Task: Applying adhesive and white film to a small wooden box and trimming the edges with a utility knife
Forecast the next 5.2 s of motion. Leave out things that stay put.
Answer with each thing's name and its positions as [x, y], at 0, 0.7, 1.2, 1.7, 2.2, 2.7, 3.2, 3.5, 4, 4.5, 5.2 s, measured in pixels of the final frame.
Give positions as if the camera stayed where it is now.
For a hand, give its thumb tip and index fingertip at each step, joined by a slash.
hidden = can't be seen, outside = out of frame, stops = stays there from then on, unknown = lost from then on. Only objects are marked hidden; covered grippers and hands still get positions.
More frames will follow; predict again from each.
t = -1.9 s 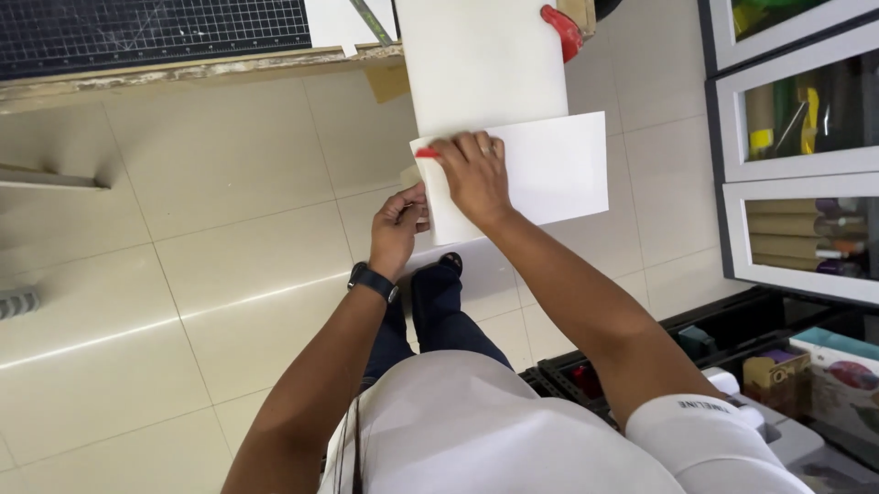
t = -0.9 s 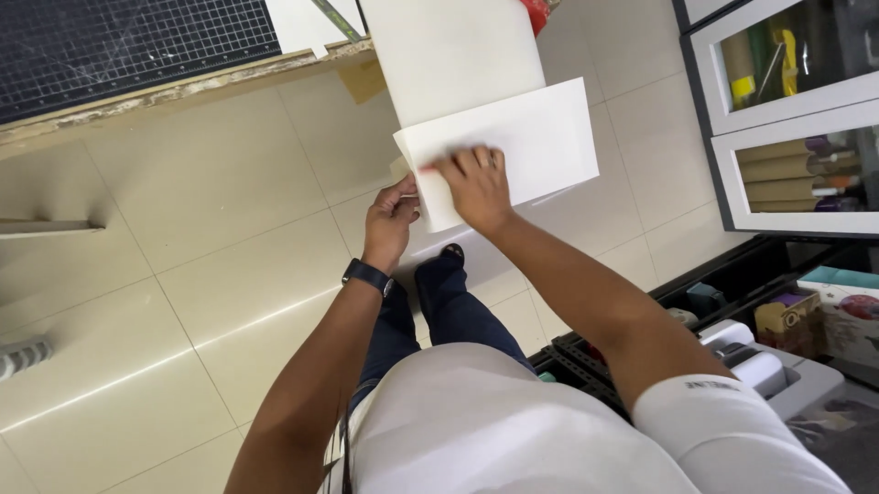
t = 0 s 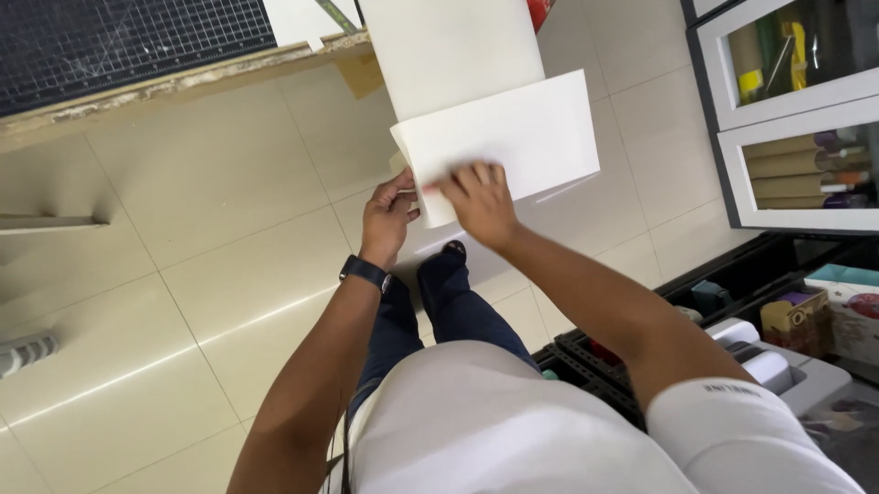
red plastic squeegee: [433, 189] [442, 217] [566, 129] [511, 126] [424, 149] [446, 175] [502, 159] [439, 193] [435, 188] [439, 204] [536, 145]
left hand: [407, 201]/[412, 170] [405, 193]/[398, 168] [432, 184]/[401, 170] [415, 178]/[410, 175] [395, 175]/[406, 172] [398, 163]/[410, 171] [394, 167]/[406, 172] [391, 165]/[410, 168] [390, 168]/[409, 169] [392, 166]/[410, 170] [418, 183]/[412, 175]
right hand: [442, 189]/[437, 185] [452, 210]/[445, 208] [561, 143]/[580, 131] [508, 143]/[521, 125] [434, 167]/[434, 140] [456, 191]/[449, 164] [507, 176]/[511, 154] [445, 200]/[438, 182] [445, 191]/[437, 183] [452, 204]/[443, 200] [538, 160]/[546, 147]

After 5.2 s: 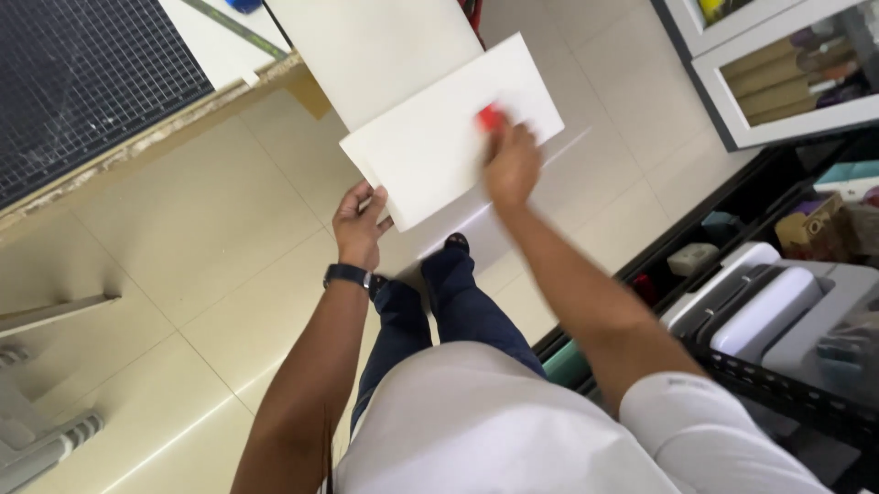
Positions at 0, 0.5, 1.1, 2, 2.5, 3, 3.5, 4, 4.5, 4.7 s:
small box covered in white film: [455, 132] [456, 131] [456, 134] [457, 132] [457, 132] [459, 130] [458, 129] [446, 131] [439, 141] [440, 139]
red plastic squeegee: [490, 119] [378, 178] [350, 144] [400, 194] [446, 199] [487, 144] [561, 100] [546, 126] [542, 133] [502, 99]
left hand: [383, 186]/[377, 180] [384, 187]/[376, 178] [383, 190]/[376, 180] [382, 191]/[374, 181] [380, 191]/[355, 185] [434, 201]/[421, 170] [444, 206]/[430, 163] [530, 122]/[536, 92] [509, 113]/[512, 66] [481, 180]/[475, 130]
right hand: [497, 133]/[501, 118] [389, 175]/[384, 171] [372, 132]/[354, 133] [410, 185]/[405, 189] [455, 196]/[445, 199] [495, 162]/[490, 137] [561, 117]/[573, 90] [527, 143]/[546, 110] [552, 136]/[547, 123] [517, 103]/[507, 96]

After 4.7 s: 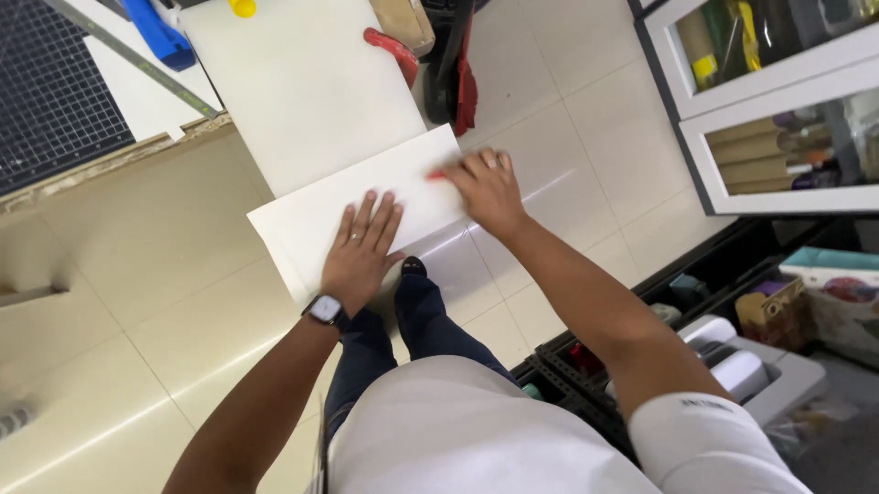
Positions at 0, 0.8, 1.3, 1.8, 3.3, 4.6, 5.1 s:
small box covered in white film: [365, 211] [367, 210] [368, 210] [366, 211] [388, 197] stops
red plastic squeegee: [438, 176] [435, 177] [447, 178] [416, 155] [302, 202] [303, 202] [309, 219]
left hand: [406, 256]/[402, 206] [399, 254]/[398, 208] [381, 263]/[378, 216] [382, 259]/[377, 216] [377, 264]/[298, 234] [376, 267]/[297, 239] [369, 263]/[299, 238]
right hand: [452, 181]/[443, 173] [447, 178]/[441, 174] [461, 182]/[454, 176] [429, 154]/[422, 149] [320, 197]/[309, 195] [320, 203]/[310, 195] [325, 227]/[310, 200]

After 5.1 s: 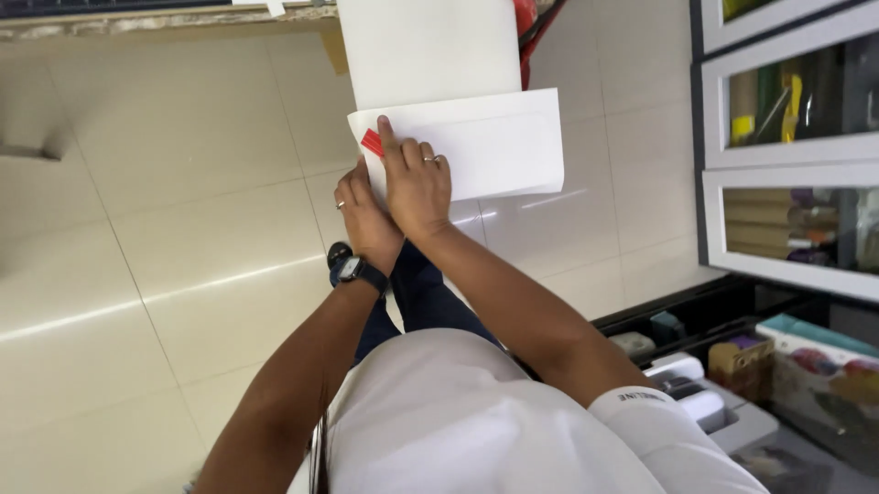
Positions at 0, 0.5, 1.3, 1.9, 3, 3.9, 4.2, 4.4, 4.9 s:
red plastic squeegee: [375, 143] [474, 169] [488, 174] [395, 196] [382, 211] [391, 210] [371, 131] [388, 217] [380, 192]
left hand: [419, 206]/[359, 160] [411, 211]/[360, 163] [408, 210]/[358, 160] [396, 206]/[356, 158] [395, 214]/[355, 164] stops
right hand: [386, 157]/[384, 123] [482, 196]/[487, 179] [493, 200]/[500, 186] [400, 214]/[395, 186] [395, 205]/[385, 201] [402, 208]/[390, 201] [404, 133]/[375, 123] [405, 213]/[393, 209] [394, 195]/[384, 189]

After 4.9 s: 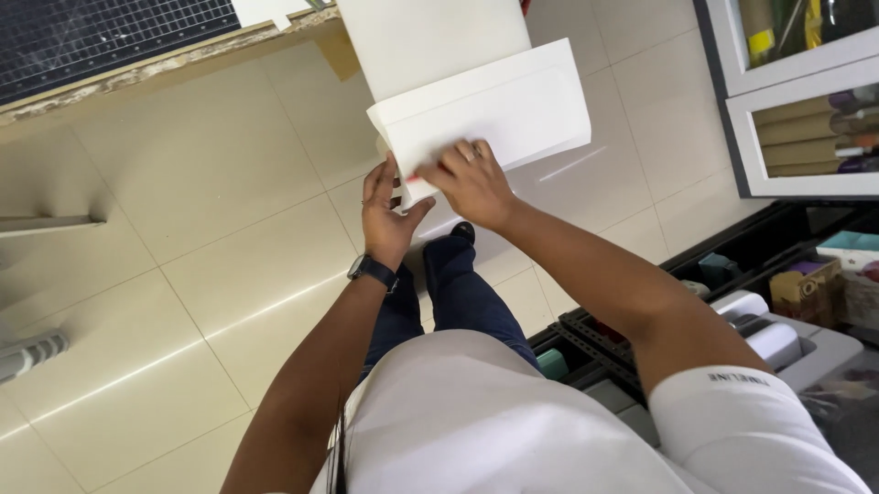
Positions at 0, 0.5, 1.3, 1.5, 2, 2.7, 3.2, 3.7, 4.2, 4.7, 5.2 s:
small box covered in white film: [482, 121] [483, 121] [481, 119] [480, 119] [481, 119] [483, 117] [475, 113] [452, 132] [461, 132] stops
red plastic squeegee: [416, 176] [424, 194] [536, 75] [397, 125] [493, 89] [422, 169] [556, 132] [566, 137] [539, 53] [544, 94] [528, 60]
left hand: [430, 200]/[387, 154] [437, 214]/[385, 153] [429, 198]/[383, 157] [426, 192]/[384, 156] [430, 197]/[383, 156] [429, 193]/[385, 156] [475, 183]/[480, 152] [547, 109]/[548, 93] [514, 169]/[515, 118] stops
right hand: [430, 176]/[419, 172] [433, 191]/[421, 185] [536, 101]/[554, 65] [414, 145]/[404, 110] [504, 121]/[514, 97] [435, 193]/[426, 157] [544, 136]/[552, 119] [566, 146]/[568, 113] [553, 58]/[538, 38] [559, 98]/[540, 88] [539, 59]/[521, 49]

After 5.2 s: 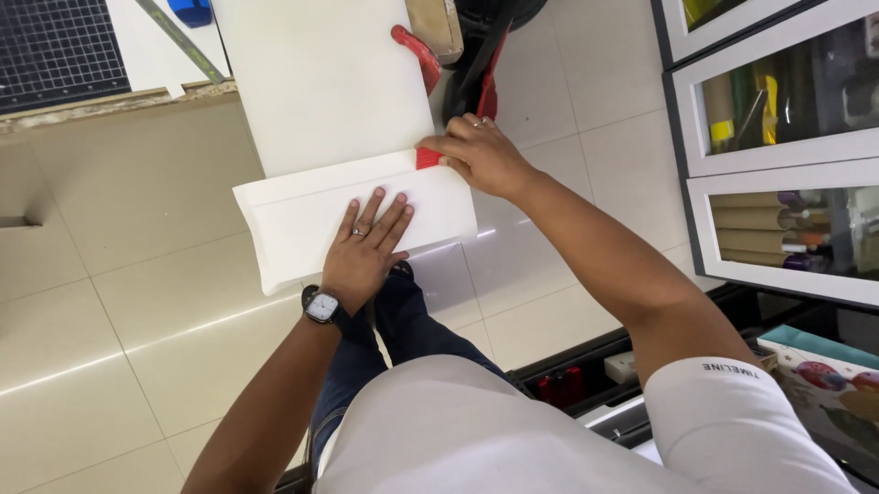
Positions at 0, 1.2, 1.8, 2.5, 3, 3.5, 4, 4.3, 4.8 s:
small box covered in white film: [357, 217] [357, 215] [358, 219] [351, 207] [354, 213] [352, 215] [356, 214] [365, 212] [376, 209]
red plastic squeegee: [430, 158] [485, 204] [457, 214] [452, 213] [450, 214] [422, 157] [372, 167] [442, 171] [302, 194]
left hand: [408, 255]/[413, 208] [439, 199]/[460, 184] [434, 153]/[445, 165] [414, 246]/[415, 198] [408, 251]/[407, 212] [375, 258]/[377, 233] [375, 257]/[375, 231] [349, 269]/[252, 228] [301, 270]/[275, 226]
right hand: [441, 158]/[424, 147] [488, 211]/[487, 190] [478, 212]/[454, 209] [463, 215]/[455, 210] [461, 216]/[455, 209] [433, 160]/[426, 152] [383, 173]/[375, 158] [445, 181]/[447, 147] [317, 207]/[302, 175]

